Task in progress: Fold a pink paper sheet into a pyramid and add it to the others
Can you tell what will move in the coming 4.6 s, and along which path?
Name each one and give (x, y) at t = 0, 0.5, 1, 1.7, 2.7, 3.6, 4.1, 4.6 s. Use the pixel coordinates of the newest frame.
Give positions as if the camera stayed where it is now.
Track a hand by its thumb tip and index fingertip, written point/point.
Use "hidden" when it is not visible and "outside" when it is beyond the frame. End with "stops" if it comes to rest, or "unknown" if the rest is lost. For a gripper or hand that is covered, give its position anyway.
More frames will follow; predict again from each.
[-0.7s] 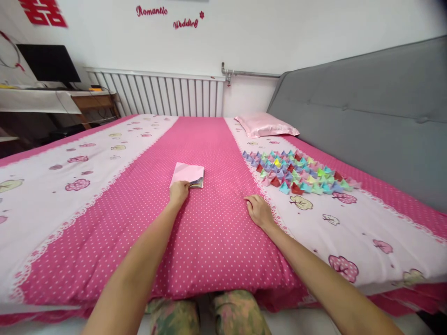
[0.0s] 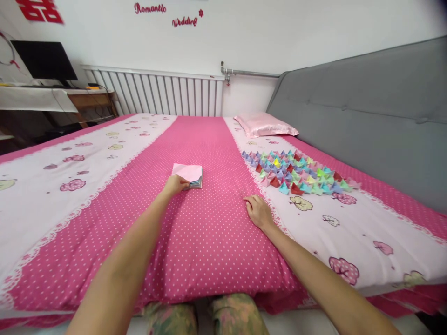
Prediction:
pink paper sheet: (187, 172) (188, 172) (188, 172) (222, 182) (230, 189) (227, 194) (232, 192) (233, 191)
left hand: (188, 185)/(189, 184) (187, 185)/(188, 184) (186, 185)/(188, 184) (224, 193)/(226, 194) (233, 196)/(233, 184) (223, 193)/(216, 184) (216, 185)/(215, 181) (228, 190)/(225, 185)
right hand: (249, 203)/(244, 200) (249, 203)/(244, 200) (249, 203)/(244, 200) (248, 202)/(244, 200) (219, 179)/(219, 174) (231, 191)/(235, 182) (252, 183)/(251, 175) (244, 188)/(239, 181)

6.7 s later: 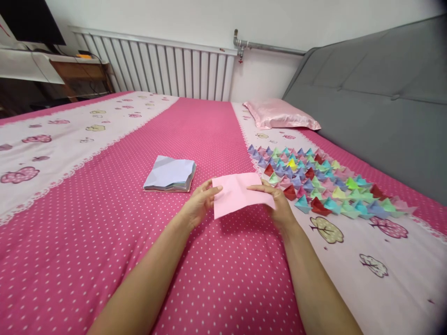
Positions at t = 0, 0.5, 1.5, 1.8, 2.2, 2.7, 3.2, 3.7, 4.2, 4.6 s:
pink paper sheet: (239, 193) (240, 189) (240, 194) (239, 195) (237, 195) (233, 200) (235, 202) (236, 205) (244, 204) (244, 208)
left hand: (223, 188)/(222, 179) (233, 195)/(233, 179) (239, 196)/(228, 179) (241, 201)/(237, 194) (240, 201)/(239, 199) (234, 197)/(231, 198) (234, 193)/(236, 193) (231, 190)/(236, 194) (228, 200)/(237, 185) (235, 207)/(242, 194)
right hand: (251, 198)/(249, 189) (252, 187)/(250, 191) (244, 189)/(240, 186) (244, 190)/(238, 185) (243, 192)/(250, 172) (238, 197)/(237, 190) (239, 194)/(237, 193) (242, 191)/(236, 189) (246, 190)/(245, 183) (244, 192)/(243, 186)

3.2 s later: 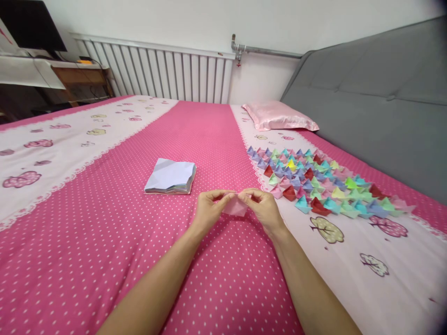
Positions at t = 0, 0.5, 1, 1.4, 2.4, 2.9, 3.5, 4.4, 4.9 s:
pink paper sheet: (235, 204) (237, 206) (244, 205) (244, 209) (224, 186) (224, 182) (226, 183) (239, 186) (245, 208)
left hand: (234, 195)/(237, 195) (231, 191)/(236, 195) (229, 201)/(238, 187) (236, 209)/(243, 195) (219, 186)/(224, 185) (224, 188)/(231, 188) (234, 196)/(234, 198) (233, 197)/(233, 198) (232, 197)/(239, 194)
right hand: (240, 195)/(237, 195) (243, 192)/(237, 190) (247, 192)/(245, 185) (244, 194)/(244, 188) (242, 204)/(231, 194) (239, 197)/(235, 195) (241, 193)/(246, 191) (247, 191)/(247, 192) (244, 198)/(241, 193)

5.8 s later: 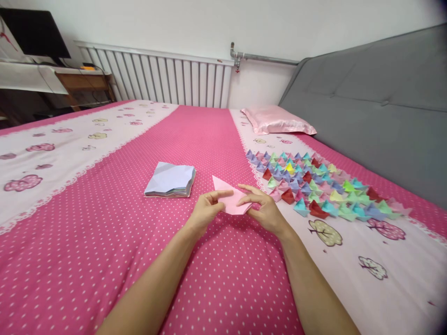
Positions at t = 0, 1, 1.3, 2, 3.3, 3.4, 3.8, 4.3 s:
pink paper sheet: (232, 197) (231, 187) (228, 186) (244, 198) (239, 209) (239, 209) (237, 207) (233, 198)
left hand: (228, 208)/(234, 193) (231, 196)/(223, 188) (228, 193)/(221, 188) (236, 203)/(232, 203) (232, 202)/(235, 207) (232, 202)/(234, 207) (230, 201)/(233, 204) (226, 197)/(231, 196)
right hand: (242, 207)/(237, 205) (243, 195)/(244, 188) (246, 191)/(244, 184) (244, 197)/(246, 195) (246, 191)/(244, 195) (246, 192)/(244, 194) (242, 199)/(238, 191) (239, 207)/(234, 191)

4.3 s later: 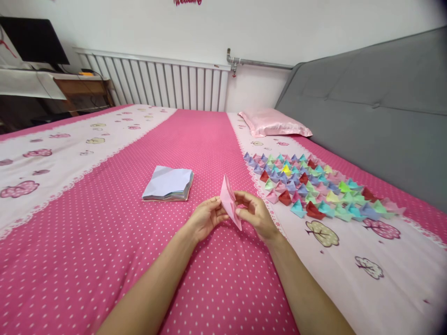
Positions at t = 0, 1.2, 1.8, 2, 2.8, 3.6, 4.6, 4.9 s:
pink paper sheet: (230, 201) (232, 211) (228, 215) (224, 215) stops
left hand: (223, 200)/(228, 199) (228, 214)/(236, 197) (224, 212)/(229, 203) (223, 217)/(221, 202) (216, 227)/(210, 219) (217, 224)/(213, 226) (214, 211)/(213, 216) (211, 211)/(211, 209)
right hand: (236, 210)/(231, 194) (240, 207)/(231, 200) (231, 215)/(226, 202) (232, 217)/(224, 201) (236, 222)/(231, 216) (234, 221)/(232, 214) (230, 212)/(231, 212) (231, 211)/(230, 210)

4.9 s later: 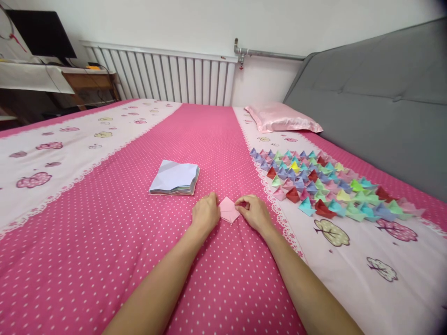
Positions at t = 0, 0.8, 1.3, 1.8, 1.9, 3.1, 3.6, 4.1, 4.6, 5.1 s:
pink paper sheet: (228, 209) (230, 211) (229, 204) (230, 197) (230, 197) (233, 196) (230, 195) (230, 194) (228, 194) (223, 194)
left hand: (217, 206)/(217, 203) (218, 208)/(222, 206) (215, 215)/(227, 208) (232, 203)/(229, 203) (233, 204)/(230, 203) (235, 204)/(231, 211) (231, 199)/(230, 200) (232, 204)/(228, 200) (231, 200)/(229, 197) (233, 199)/(230, 202)
right hand: (237, 206)/(236, 205) (248, 212)/(234, 205) (240, 204)/(230, 201) (235, 202)/(237, 183) (235, 202)/(237, 183) (234, 203)/(235, 187) (243, 193)/(243, 182) (236, 201)/(234, 190) (236, 199)/(232, 193) (235, 200)/(235, 197)

